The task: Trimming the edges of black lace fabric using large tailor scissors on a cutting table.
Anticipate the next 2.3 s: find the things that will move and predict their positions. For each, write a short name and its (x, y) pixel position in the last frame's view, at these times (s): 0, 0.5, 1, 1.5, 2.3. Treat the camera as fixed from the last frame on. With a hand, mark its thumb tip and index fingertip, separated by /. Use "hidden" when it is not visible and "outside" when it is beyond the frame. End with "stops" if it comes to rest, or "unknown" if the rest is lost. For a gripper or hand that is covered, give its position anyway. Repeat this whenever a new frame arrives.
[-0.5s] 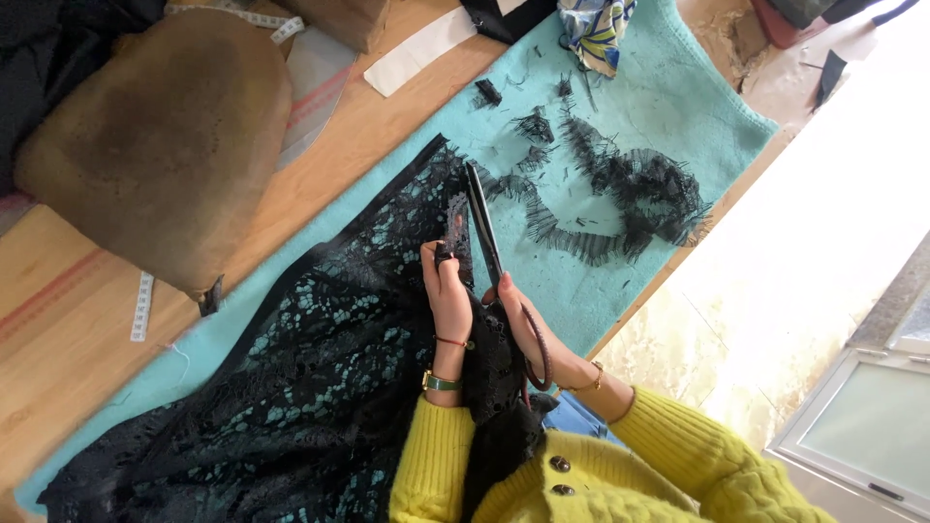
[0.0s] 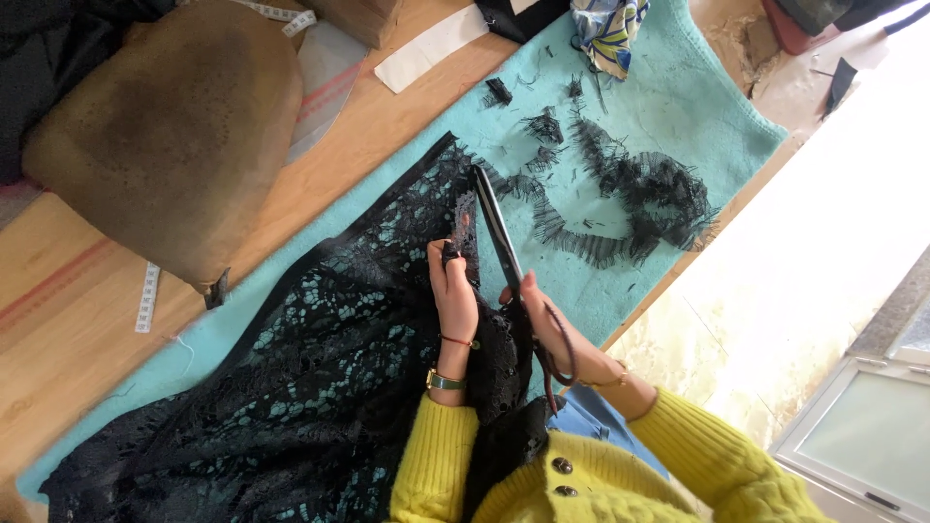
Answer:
large tailor scissors: (516, 282) (521, 266) (539, 262) (562, 212) (571, 180)
black lace fabric: (323, 385) (329, 380) (328, 385) (331, 385) (309, 457)
left hand: (458, 259)/(457, 260) (458, 260)/(454, 260) (459, 260)/(456, 263) (459, 263)/(459, 265) (515, 261)/(492, 251)
right hand: (531, 265)/(498, 295) (533, 251)/(505, 285) (552, 240)/(532, 286) (565, 208)/(567, 237) (586, 226)/(589, 177)

